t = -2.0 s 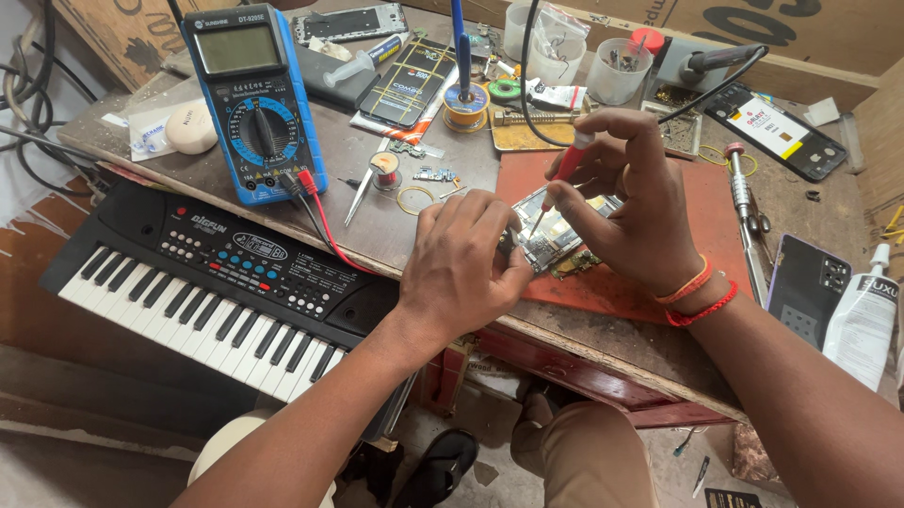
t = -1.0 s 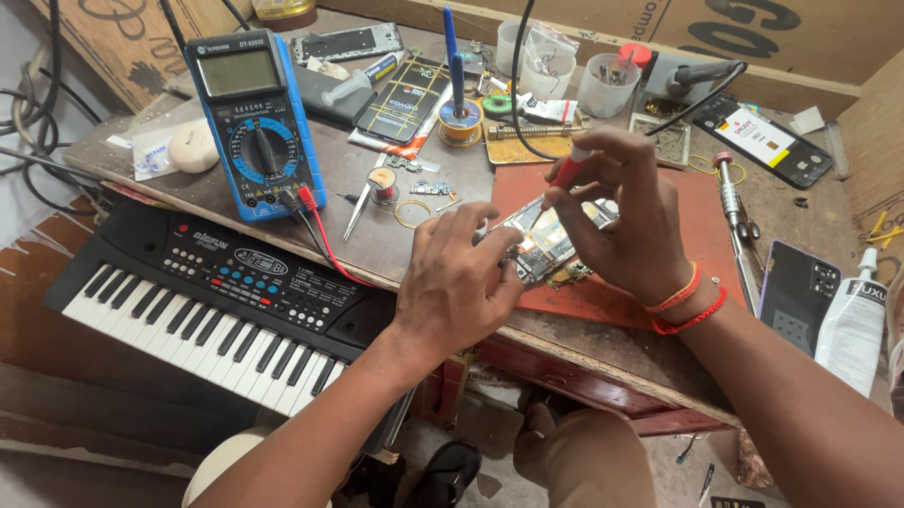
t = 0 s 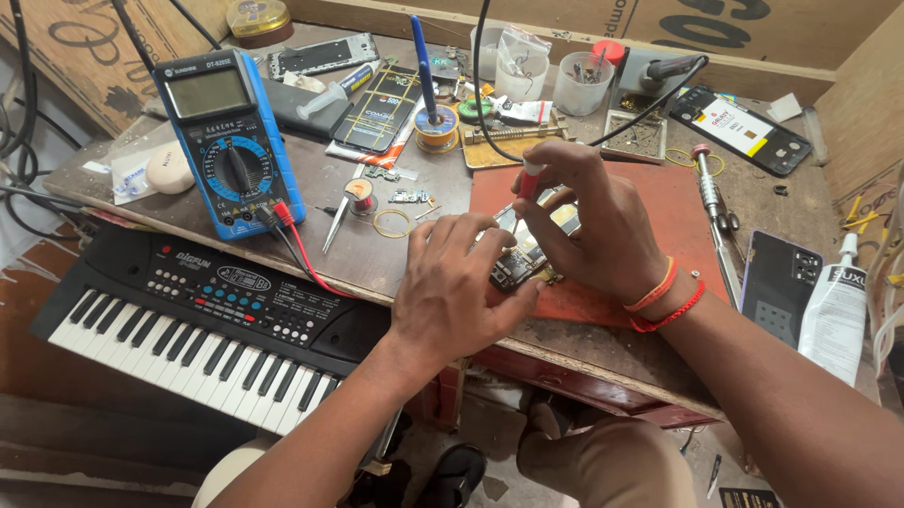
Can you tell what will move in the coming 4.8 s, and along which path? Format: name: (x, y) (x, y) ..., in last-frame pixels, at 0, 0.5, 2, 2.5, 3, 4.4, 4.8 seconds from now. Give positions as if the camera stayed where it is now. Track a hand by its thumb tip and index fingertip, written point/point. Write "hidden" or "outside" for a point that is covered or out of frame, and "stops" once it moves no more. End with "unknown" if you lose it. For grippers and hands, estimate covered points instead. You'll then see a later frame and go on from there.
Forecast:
red precision screwdriver: (527, 188) (530, 185) hidden hidden hidden (571, 172) (562, 171)
opened smartphone chassis: (533, 237) (535, 238) (541, 227) (538, 225) (543, 225) (538, 219) (536, 220)
left hand: (536, 288)/(505, 240) (541, 289)/(514, 237) (532, 288)/(510, 238) (532, 289)/(510, 239) (531, 288)/(509, 234) (527, 274)/(502, 210) (539, 292)/(519, 243)

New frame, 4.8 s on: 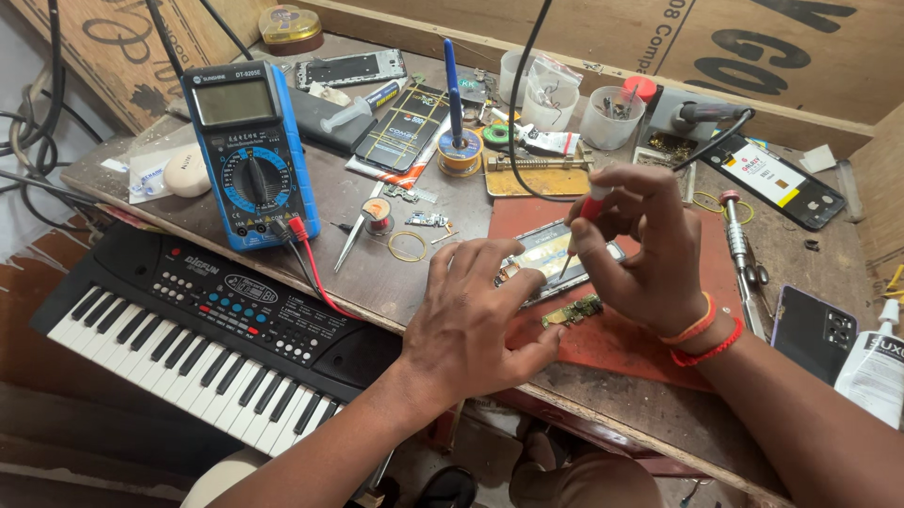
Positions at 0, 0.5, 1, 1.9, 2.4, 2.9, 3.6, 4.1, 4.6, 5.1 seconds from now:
red precision screwdriver: (588, 213) (593, 205) (597, 203) (586, 203) (584, 200) (589, 195) (600, 190) (591, 194) (599, 192) (597, 186)
left hand: (552, 336)/(534, 282) (562, 343)/(541, 286) (562, 343)/(541, 284) (559, 339)/(535, 263) stops
right hand: (582, 219)/(604, 178) (588, 208)/(608, 165) (592, 208)/(611, 166) (579, 213)/(606, 166) (577, 212)/(603, 166) (580, 206)/(606, 161) (591, 194)/(620, 154) (581, 204)/(608, 160) (589, 197)/(617, 157) (586, 193)/(616, 152)

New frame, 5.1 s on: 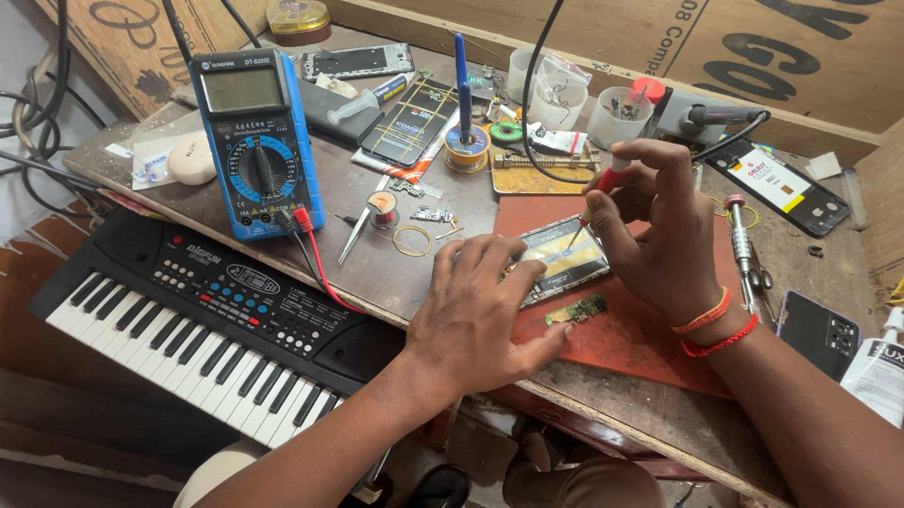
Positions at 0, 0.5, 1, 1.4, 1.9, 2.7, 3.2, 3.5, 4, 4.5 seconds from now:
red precision screwdriver: (605, 186) (594, 192) (588, 199) (569, 217) (566, 223) (574, 212) stops
right hand: (593, 193)/(625, 153) (584, 204)/(611, 160) (576, 215)/(598, 170) (563, 232)/(576, 191) (560, 239)/(569, 200) (568, 227)/(580, 185) stops

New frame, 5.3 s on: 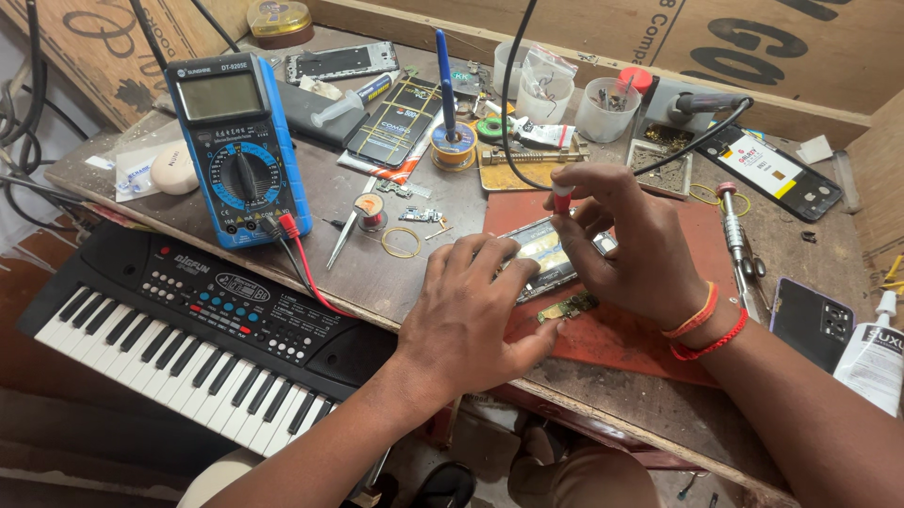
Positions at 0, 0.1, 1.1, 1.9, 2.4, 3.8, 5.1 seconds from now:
red precision screwdriver: (561, 205) (561, 204) (572, 202) (558, 221) (549, 235) stops
left hand: (550, 331)/(529, 266) (551, 331)/(528, 267) (552, 329)/(531, 268) (547, 314)/(524, 259) (521, 290)/(518, 270) (531, 299)/(520, 268) (531, 303)/(519, 268)
right hand: (557, 222)/(567, 176) (558, 222)/(567, 177) (560, 209)/(576, 175) (553, 231)/(575, 191) (542, 252)/(569, 206) (540, 251)/(564, 201) (540, 253)/(564, 200)

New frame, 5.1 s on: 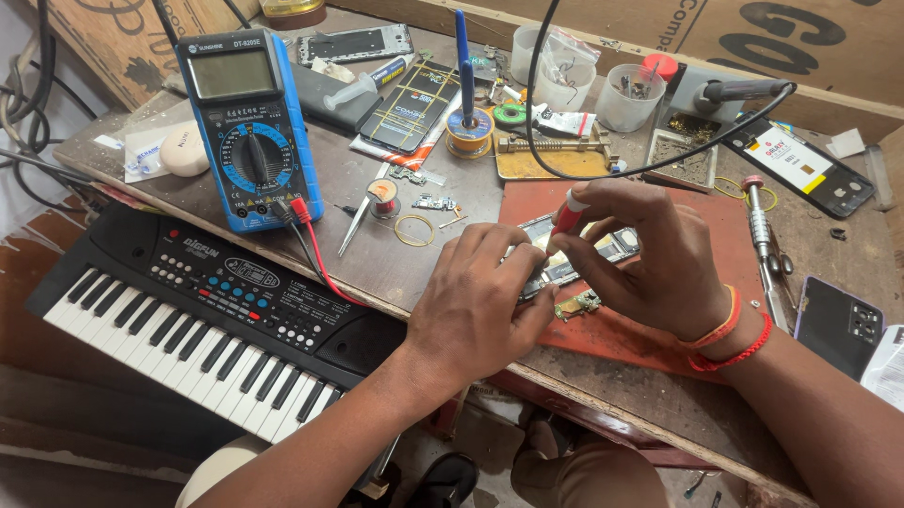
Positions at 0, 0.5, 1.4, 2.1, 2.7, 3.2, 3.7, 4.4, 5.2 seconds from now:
red precision screwdriver: (565, 222) (564, 221) (561, 224) (554, 225) stops
right hand: (558, 244)/(587, 188) (558, 245)/(588, 187) (556, 249)/(582, 189) (551, 252)/(572, 195) (550, 261)/(568, 198) stops

